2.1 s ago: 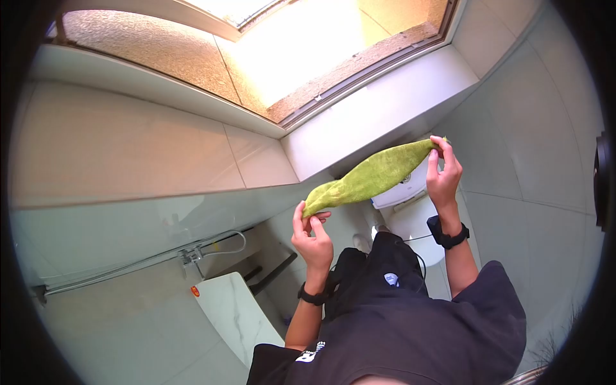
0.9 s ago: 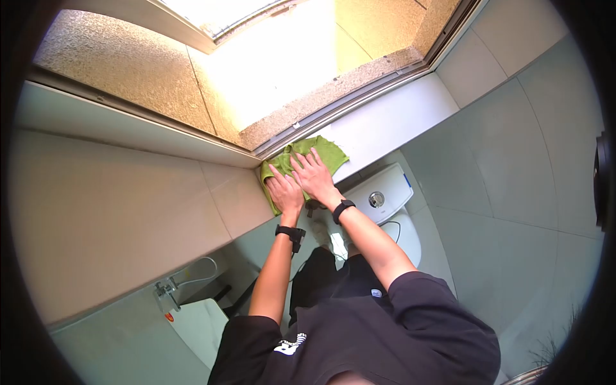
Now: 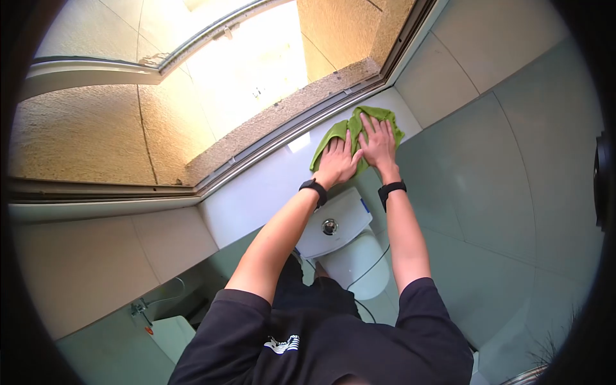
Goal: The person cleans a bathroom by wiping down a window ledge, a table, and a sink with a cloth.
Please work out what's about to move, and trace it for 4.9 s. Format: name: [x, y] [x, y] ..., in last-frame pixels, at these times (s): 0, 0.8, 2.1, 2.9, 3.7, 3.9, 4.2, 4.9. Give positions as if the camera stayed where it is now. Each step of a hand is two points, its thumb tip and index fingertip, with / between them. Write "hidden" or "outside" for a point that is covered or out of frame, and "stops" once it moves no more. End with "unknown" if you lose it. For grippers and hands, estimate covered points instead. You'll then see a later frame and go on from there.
green cleaning cloth: [354, 137] [377, 110] [330, 170] [365, 151] [261, 373] [222, 379] [231, 381] hidden
left hand: [362, 152]/[345, 131] [382, 123]/[372, 104] [330, 203]/[319, 183] [341, 176]/[342, 159] [250, 369]/[251, 361] [223, 373]/[220, 369] [212, 375]/[209, 374] unknown
right hand: [359, 136]/[362, 114] [381, 109]/[387, 92] [341, 162]/[343, 143] [398, 128]/[398, 120] [265, 378]/outside outside outside unknown

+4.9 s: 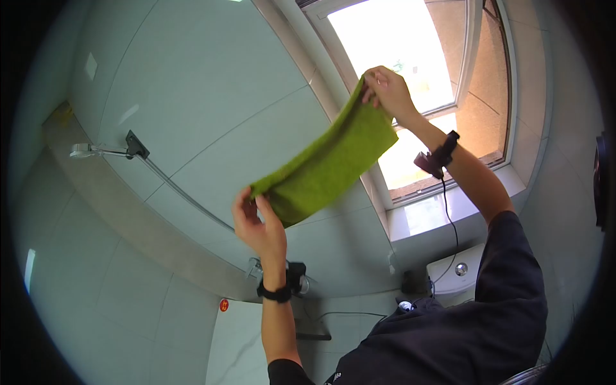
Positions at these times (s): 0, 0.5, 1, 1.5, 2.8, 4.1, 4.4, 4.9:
green cleaning cloth: [325, 166] [274, 80] [261, 95] [288, 109] [282, 84] [346, 159] [368, 195] [380, 233]
left hand: [257, 196]/[246, 187] [226, 85]/[190, 80] [243, 70]/[216, 58] [252, 68]/[219, 59] [240, 99]/[212, 83] [341, 159]/[301, 151] [365, 211]/[346, 198] [369, 246]/[367, 241]
right hand: [366, 77]/[362, 78] [302, 35]/[305, 15] [305, 58]/[305, 49] [314, 119]/[320, 111] [331, 41]/[323, 35] [340, 146]/[337, 124] [360, 191]/[364, 164] [379, 218]/[382, 207]

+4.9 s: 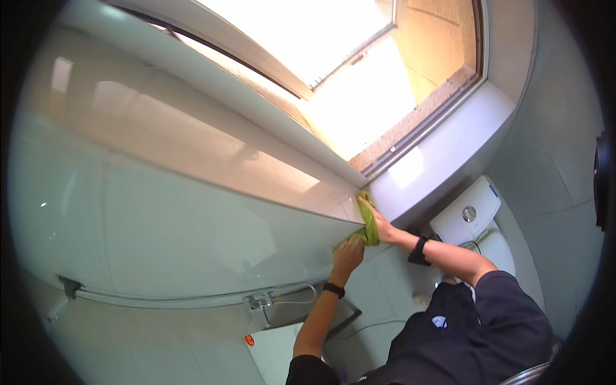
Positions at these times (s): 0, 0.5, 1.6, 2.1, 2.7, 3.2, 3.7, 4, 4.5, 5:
green cleaning cloth: [369, 229] [136, 259] [240, 249] [352, 238] [361, 318] [334, 362] [361, 346] [369, 353] [358, 355] [358, 355]
left hand: [362, 246]/[357, 242] [122, 267]/[83, 259] [226, 246]/[191, 239] [348, 248]/[349, 233] [324, 326]/[321, 324] [312, 372]/[308, 369] [312, 362]/[311, 360] [322, 367]/[322, 365] [308, 370]/[308, 369] [295, 365]/[298, 364]
right hand: [362, 216]/[358, 197] [124, 206]/[67, 145] [250, 222]/[228, 203] [353, 238]/[359, 217] [392, 304]/[397, 299] [382, 332]/[382, 328] [418, 320]/[421, 319] [429, 325]/[437, 325] [425, 317]/[426, 313] [412, 313]/[422, 312]

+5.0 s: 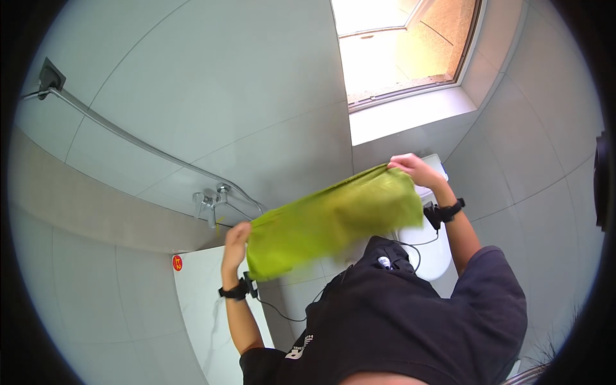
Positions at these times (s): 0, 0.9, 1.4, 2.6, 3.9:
green cleaning cloth: [332, 219] [337, 231] [340, 221] [386, 115] [457, 94]
left hand: [254, 237]/[255, 240] [257, 238]/[257, 236] [275, 240]/[277, 241] [370, 120]/[354, 112] [455, 103]/[452, 93]
right hand: [390, 170]/[396, 178] [395, 179]/[394, 180] [402, 195]/[402, 193] [393, 117]/[395, 106] [459, 96]/[459, 92]

